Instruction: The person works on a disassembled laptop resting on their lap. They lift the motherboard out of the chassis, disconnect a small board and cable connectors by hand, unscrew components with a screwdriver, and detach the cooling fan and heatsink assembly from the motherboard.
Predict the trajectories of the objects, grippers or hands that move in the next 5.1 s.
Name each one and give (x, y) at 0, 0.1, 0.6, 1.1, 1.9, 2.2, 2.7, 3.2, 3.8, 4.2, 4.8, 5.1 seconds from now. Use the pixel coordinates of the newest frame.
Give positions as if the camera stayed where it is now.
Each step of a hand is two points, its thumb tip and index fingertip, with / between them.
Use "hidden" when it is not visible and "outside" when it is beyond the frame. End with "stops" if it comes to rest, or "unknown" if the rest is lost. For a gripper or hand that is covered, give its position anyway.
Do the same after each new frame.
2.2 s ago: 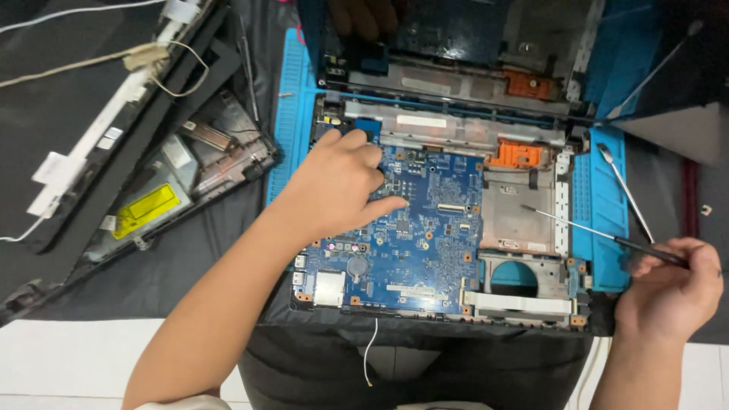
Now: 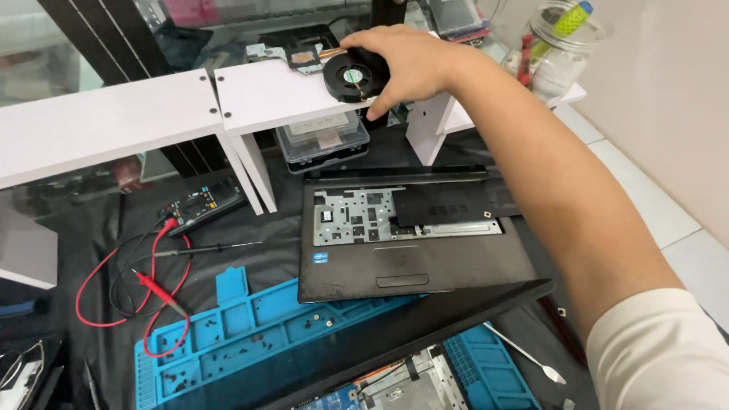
blue laptop motherboard: (333, 403) (333, 403) outside outside outside outside outside outside outside outside outside outside
black cooling fan with copper heatsink: (339, 71) (342, 72) (352, 99) (404, 109) outside outside outside outside outside outside outside outside
right hand: (380, 119)/(347, 41) (378, 120)/(347, 44) (369, 144)/(355, 77) (427, 168)/(421, 87) outside outside outside/(425, 398) outside/(451, 389) outside/(431, 387) outside/(389, 375) (249, 406)/outside (234, 409)/outside

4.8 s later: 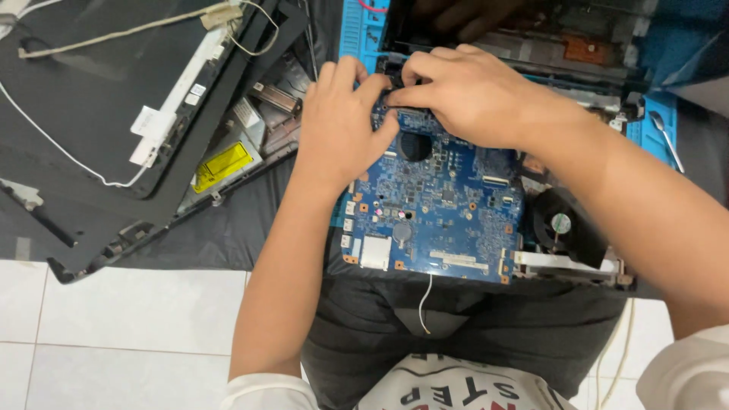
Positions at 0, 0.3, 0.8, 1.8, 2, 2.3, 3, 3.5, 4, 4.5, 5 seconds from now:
blue laptop motherboard: (436, 194) (431, 189) (434, 193) (436, 186) (436, 187) (439, 190) (445, 192) (468, 213) (448, 210) (509, 368) (431, 223)
black cooling fan with copper heatsink: (558, 216) (558, 216) (558, 216) (558, 216) (558, 216) (558, 216) (558, 216) (630, 257) (713, 280) (709, 276) (663, 255)
left hand: (391, 112)/(385, 86) (390, 110)/(381, 85) (385, 105)/(379, 86) (385, 93)/(381, 87) (384, 93)/(380, 89) (387, 95)/(383, 89) (451, 266)/(447, 195) (425, 300)/(472, 201) (385, 317)/(437, 219) outside/(442, 296) (331, 270)/(387, 228)
right hand: (434, 109)/(397, 101) (417, 100)/(401, 90) (391, 83)/(403, 72) (403, 84)/(409, 61) (406, 79)/(412, 58) (414, 78)/(419, 47) (499, 316)/(528, 245) (564, 289)/(612, 230) (617, 294)/(660, 247) (621, 290)/(663, 243) (614, 272)/(648, 232)

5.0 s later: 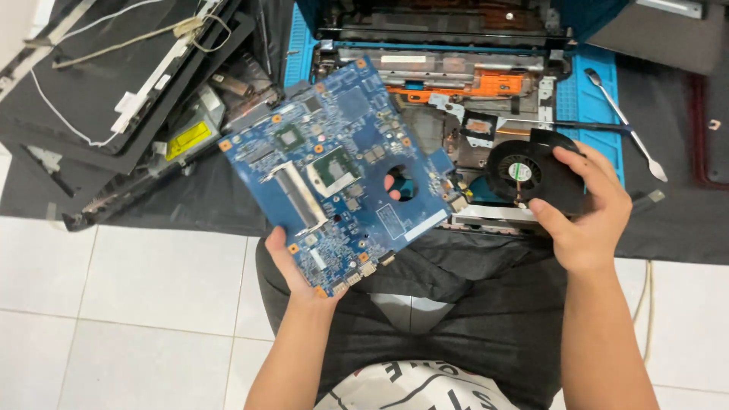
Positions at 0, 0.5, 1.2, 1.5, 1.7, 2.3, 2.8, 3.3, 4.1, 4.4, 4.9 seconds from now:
blue laptop motherboard: (339, 177) (358, 205) (363, 185) (362, 183) (350, 175) stops
black cooling fan with copper heatsink: (518, 162) (517, 154) (414, 121) (402, 116) (407, 113) (434, 107) (402, 124) (393, 154) (376, 178) (376, 177) (379, 169)
left hand: (268, 231)/(325, 194) (303, 220)/(327, 211) (315, 221)/(333, 211) (319, 220)/(335, 210) (319, 217)/(320, 197) (301, 215)/(283, 200) (291, 144)/(297, 132) (303, 130)/(306, 116) (311, 130)/(311, 117) (310, 135)/(310, 124) (310, 140)/(305, 118)
right hand: (528, 200)/(558, 158) (538, 194)/(564, 151) (470, 164)/(455, 91) (453, 147)/(433, 91) (465, 122)/(439, 100) (507, 51)/(446, 110) (482, 80)/(426, 125) (442, 192)/(420, 120) (446, 237)/(394, 171) (445, 230)/(398, 172) (448, 222)/(406, 164)

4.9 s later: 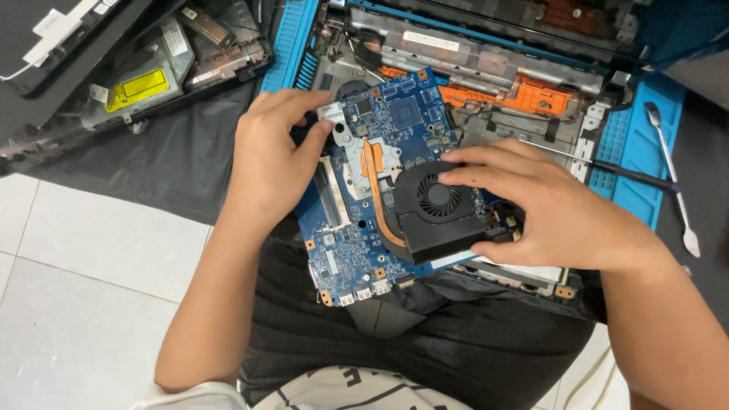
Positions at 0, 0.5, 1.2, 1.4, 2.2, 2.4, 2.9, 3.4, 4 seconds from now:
black cooling fan with copper heatsink: (419, 197) (427, 203) (423, 204) (422, 207) (423, 206) (422, 202) (423, 208) (425, 211) (432, 196)
left hand: (329, 125)/(328, 94) (332, 146)/(334, 119) (292, 153)/(295, 129) (307, 165)/(308, 132) (322, 171)/(321, 130) (322, 173)/(320, 130) (322, 177)/(325, 132) (333, 185)/(333, 131) (325, 180)/(327, 129)
right hand: (475, 257)/(442, 180) (477, 263)/(442, 186) (474, 263)/(442, 191) (475, 263)/(443, 195) (469, 264)/(440, 200) (470, 258)/(445, 195) (474, 270)/(447, 206) (477, 274)/(439, 198) (486, 256)/(465, 191)

